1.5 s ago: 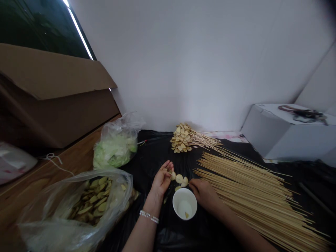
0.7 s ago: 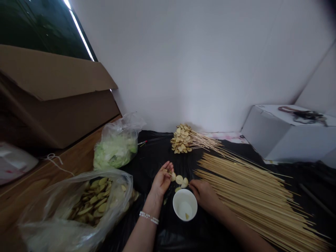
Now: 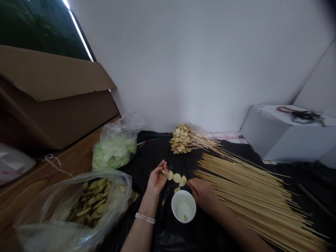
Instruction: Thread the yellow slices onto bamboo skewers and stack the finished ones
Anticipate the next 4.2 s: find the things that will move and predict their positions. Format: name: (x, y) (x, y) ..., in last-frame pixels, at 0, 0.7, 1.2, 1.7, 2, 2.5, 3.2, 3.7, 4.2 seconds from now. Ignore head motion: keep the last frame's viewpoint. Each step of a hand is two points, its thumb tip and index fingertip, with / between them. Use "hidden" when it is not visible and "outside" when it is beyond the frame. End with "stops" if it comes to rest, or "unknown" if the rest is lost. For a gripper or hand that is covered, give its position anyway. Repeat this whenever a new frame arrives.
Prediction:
small yellow slice: (163, 172) (165, 166) (167, 164) (167, 163) (167, 163) (167, 163) (169, 164) (171, 165) (172, 166)
left hand: (164, 168)/(163, 161) (167, 172)/(166, 159) (165, 164)/(166, 159) (166, 164)/(165, 160) (165, 164)/(164, 160) (166, 164)/(165, 160) (169, 164)/(169, 162) (171, 165)/(172, 164) (172, 165)/(173, 165)

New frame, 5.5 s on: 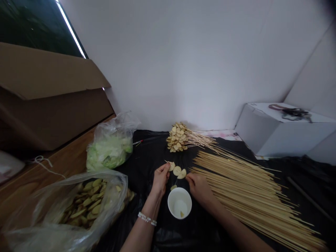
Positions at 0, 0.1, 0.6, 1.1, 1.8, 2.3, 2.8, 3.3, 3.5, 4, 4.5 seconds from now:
bamboo skewer with yellow slices: (181, 173) (181, 173) (180, 173) (184, 168) (192, 132) (188, 132) hidden hidden hidden hidden hidden
left hand: (171, 163)/(174, 165) (170, 163)/(174, 166) (170, 163)/(172, 167) (161, 159)/(170, 163) (163, 161)/(168, 162) (163, 162)/(165, 160) (154, 164)/(158, 155) (163, 169)/(162, 156) (161, 162)/(164, 156) (165, 163)/(167, 157) (163, 163)/(166, 157)
right hand: (188, 177)/(186, 185) (188, 177)/(187, 184) (188, 177)/(186, 184) (190, 173)/(188, 178) (195, 135)/(192, 136) (192, 137)/(190, 138) (191, 171)/(186, 170) (207, 160)/(203, 160) (213, 159)/(210, 159) (212, 168)/(208, 171) (209, 178)/(207, 179)

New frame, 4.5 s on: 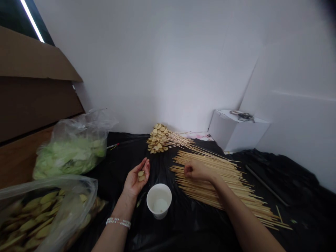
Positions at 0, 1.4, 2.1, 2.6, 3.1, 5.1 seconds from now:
bamboo skewer: hidden (186, 168) (186, 167) (173, 175) (172, 182) (168, 182)
left hand: (143, 165)/(146, 158) (144, 165)/(146, 159) (144, 165)/(147, 159) (141, 163)/(147, 158) (143, 156)/(146, 153) unknown
right hand: (188, 174)/(186, 176) (190, 171)/(187, 173) (187, 169)/(185, 170) (171, 175)/(169, 176) (165, 191)/(165, 191) (166, 188)/(164, 187)

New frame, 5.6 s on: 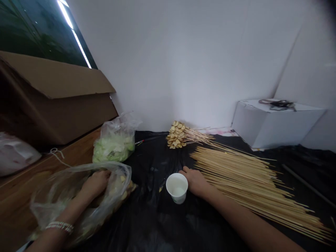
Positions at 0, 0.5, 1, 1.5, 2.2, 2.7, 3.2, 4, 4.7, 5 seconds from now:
bamboo skewer: (186, 173) (186, 173) (186, 172) (187, 173) (186, 171) (184, 164) stops
handful of yellow slices: hidden (96, 172) (173, 163) (176, 165) (178, 191) stops
half-round yellow slice: hidden hidden (181, 161) (184, 164) (163, 156) (175, 164) (178, 162) (178, 166) (174, 160) (174, 161)
left hand: (113, 176)/(112, 179) (107, 157)/(107, 170) (176, 153)/(179, 161) (180, 162)/(182, 168) (162, 155)/(158, 158) (174, 160)/(171, 165) (173, 158)/(178, 161) (178, 162)/(179, 167) (173, 159)/(175, 159) (174, 159)/(177, 161)
right hand: (183, 178)/(182, 178) (184, 178)/(181, 177) (182, 178)/(181, 177) (182, 177)/(180, 176) (185, 176)/(183, 176) (182, 166)/(178, 158) (184, 163)/(181, 162) (185, 166)/(181, 160) (186, 167)/(183, 163) (186, 169)/(182, 162)

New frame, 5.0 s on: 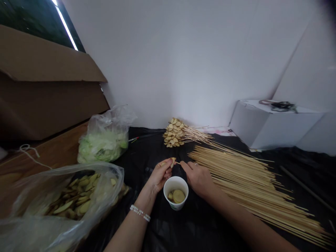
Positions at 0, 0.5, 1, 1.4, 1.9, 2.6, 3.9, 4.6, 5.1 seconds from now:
half-round yellow slice: (173, 162) (174, 162) (175, 163) (174, 162) (175, 162) (177, 164) (176, 164) (179, 165) (178, 166)
left hand: (173, 160)/(175, 162) (174, 161)/(176, 164) (176, 161)/(177, 161) (174, 161)/(175, 163) (176, 162)/(176, 163) (178, 163)/(178, 164) (178, 164)/(179, 169) (158, 160)/(163, 154) (160, 157)/(165, 155)
right hand: (185, 171)/(181, 163) (184, 171)/(181, 165) (184, 169)/(182, 167) (185, 167)/(184, 172) stops

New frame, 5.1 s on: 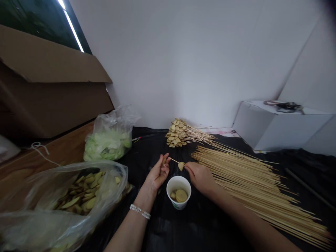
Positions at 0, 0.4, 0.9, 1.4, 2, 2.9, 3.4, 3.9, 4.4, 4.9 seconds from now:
round yellow slice: (163, 161) (167, 158) (167, 158) (166, 157) (168, 160) (167, 159) (167, 159) (169, 160) stops
left hand: (163, 156)/(167, 154) (166, 160)/(165, 156) (165, 158)/(166, 155) (166, 157)/(167, 155) (169, 157)/(169, 158) (169, 156)/(169, 158) (170, 157)/(170, 160) (172, 158)/(172, 160) (173, 159)/(173, 162) (174, 159)/(174, 162)

